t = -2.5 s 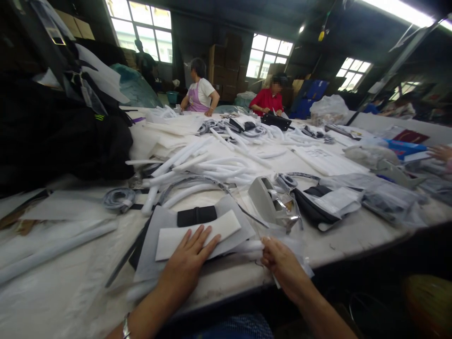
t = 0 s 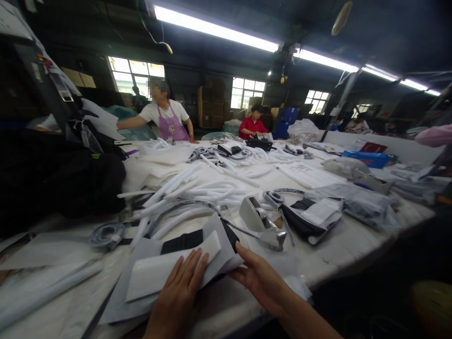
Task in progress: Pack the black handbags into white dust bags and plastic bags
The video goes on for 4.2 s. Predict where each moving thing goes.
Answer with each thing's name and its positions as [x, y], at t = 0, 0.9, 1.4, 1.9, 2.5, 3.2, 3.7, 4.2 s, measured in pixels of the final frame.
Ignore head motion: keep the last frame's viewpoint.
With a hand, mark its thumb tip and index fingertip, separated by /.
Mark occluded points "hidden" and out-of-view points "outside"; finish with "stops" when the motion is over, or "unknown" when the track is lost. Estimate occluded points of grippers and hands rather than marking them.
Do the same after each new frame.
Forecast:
black handbag with white padding sheets: [177, 264] [157, 254] [157, 247] [147, 237] [151, 245] [151, 252] [151, 256] [154, 254]
translucent white tissue strip: hidden [260, 247] [226, 231] [214, 251] [236, 230] [9, 319] stops
left hand: [196, 285]/[208, 257] [165, 261]/[169, 232] [159, 250]/[153, 223] [152, 243]/[135, 224] [159, 256]/[155, 223] unknown
right hand: [239, 243]/[227, 247] [254, 243]/[254, 249] [224, 238]/[222, 232] [229, 262]/[230, 262] [224, 241]/[222, 235] outside [189, 194]/[193, 191] [254, 264]/[249, 261]

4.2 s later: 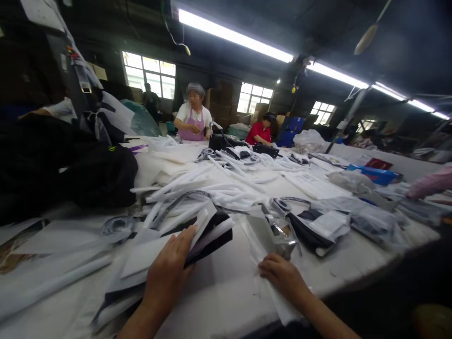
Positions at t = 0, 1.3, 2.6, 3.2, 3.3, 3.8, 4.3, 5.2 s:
black handbag with white padding sheets: [168, 252] [176, 255] [187, 264] stops
translucent white tissue strip: [263, 264] [211, 302] [220, 220] [216, 218] [220, 231] [217, 249] [220, 250] [224, 248]
left hand: [181, 259]/[194, 229] [183, 267]/[203, 239] [210, 287]/[221, 270] [207, 284]/[222, 270] [207, 284]/[222, 270] [209, 285]/[222, 269] [206, 288]/[217, 272] [210, 287]/[222, 276]
right hand: [263, 272]/[257, 268] [216, 281]/[209, 267] [213, 224]/[214, 219] [218, 221]/[215, 213] [220, 230]/[218, 226] [233, 272]/[219, 272] [234, 283]/[219, 277] [215, 245]/[211, 244]

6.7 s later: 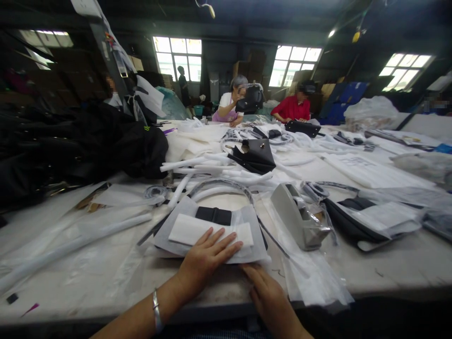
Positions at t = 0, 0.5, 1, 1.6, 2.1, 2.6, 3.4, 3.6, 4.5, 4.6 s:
left hand: [226, 254]/[241, 244] [226, 253]/[241, 244] [231, 257]/[242, 245] [225, 270]/[240, 248] [226, 258]/[238, 247] [229, 257]/[239, 247] [226, 253]/[236, 248] [226, 254]/[238, 248] [221, 253]/[239, 250] [220, 254]/[239, 251]
right hand: [256, 278]/[240, 266] [252, 305]/[240, 299] [254, 278]/[240, 272] [247, 247]/[241, 250] [254, 277]/[244, 283] [257, 280]/[243, 280] [242, 244]/[243, 238] [241, 243]/[244, 233] [315, 209]/[313, 219] [310, 206]/[307, 217]

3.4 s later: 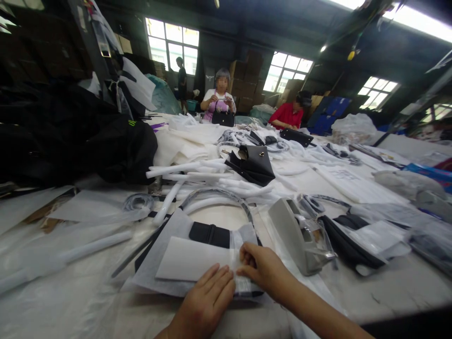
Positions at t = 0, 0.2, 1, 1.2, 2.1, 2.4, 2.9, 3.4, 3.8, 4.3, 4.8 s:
piece of clear tape: hidden hidden hidden [317, 235] [338, 261] [336, 262] [255, 288] [218, 277] [219, 267] [232, 266] [234, 264]
left hand: [227, 295]/[237, 284] [226, 294]/[239, 282] [218, 289]/[239, 283] [217, 289]/[239, 283] [219, 292]/[240, 285] [219, 293]/[240, 284] [230, 297]/[242, 284] [236, 296]/[241, 284] [233, 293]/[238, 284] stops
right hand: [241, 272]/[243, 265] [240, 270]/[244, 260] [320, 233]/[316, 242] [313, 228]/[309, 239] [343, 263]/[337, 267] [336, 264]/[333, 272] [268, 288]/[254, 287] [241, 286]/[211, 270] [236, 274]/[214, 264] [237, 275]/[237, 262] [241, 269]/[239, 261]

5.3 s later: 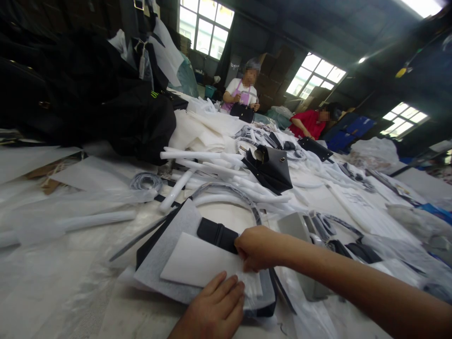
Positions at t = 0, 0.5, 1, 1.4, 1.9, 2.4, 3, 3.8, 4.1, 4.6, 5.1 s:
black handbag with white padding sheets: [206, 261] [206, 261] [206, 261] [206, 261] [206, 261] [206, 261] [206, 261] [215, 253] [215, 249] [223, 244] [224, 242]
translucent white tissue strip: hidden hidden hidden hidden hidden hidden hidden hidden hidden [301, 314] [297, 299]
left hand: [239, 310]/[244, 302] [239, 309]/[245, 298] [240, 312]/[248, 299] [240, 313]/[249, 300] [238, 312]/[250, 300] [238, 316]/[250, 302] [231, 323]/[245, 305] [163, 285]/[208, 274] [178, 273]/[214, 262] [190, 277]/[227, 262] [187, 274]/[225, 257]
right hand: [250, 271]/[250, 265] [246, 255]/[254, 249] [249, 276]/[253, 263] [246, 263]/[245, 262] [249, 294]/[245, 291] [252, 300]/[243, 291] [261, 327]/[243, 299] [266, 295]/[248, 282] [273, 271]/[252, 259] [294, 337]/[293, 322] [292, 313]/[288, 313]

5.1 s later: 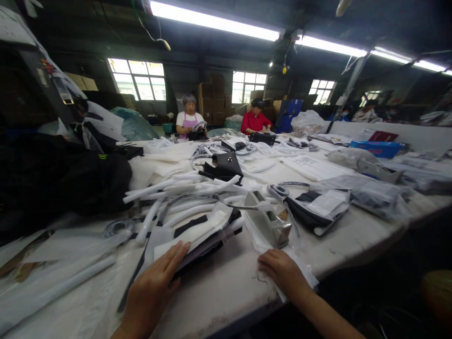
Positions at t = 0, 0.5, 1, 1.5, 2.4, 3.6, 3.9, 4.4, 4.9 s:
black handbag with white padding sheets: [189, 238] [189, 238] [190, 237] [192, 241] [196, 257] [205, 257] stops
translucent white tissue strip: [263, 252] [217, 288] [184, 310] [181, 276] [178, 240] [165, 267] [158, 274] [176, 269] [179, 269]
left hand: [165, 275]/[186, 245] [166, 273]/[186, 242] [165, 273]/[184, 240] [174, 270]/[194, 252] [201, 277]/[208, 265] [198, 292]/[204, 276] [199, 293]/[205, 274] [200, 293]/[204, 275] [180, 306]/[188, 293]
right hand: [261, 264]/[259, 266] [198, 329]/[208, 329] [188, 309]/[181, 269] [189, 305]/[188, 292] [173, 228]/[175, 224] [183, 281]/[168, 284] [160, 271]/[162, 273] [190, 285]/[185, 292] [197, 287]/[186, 290]

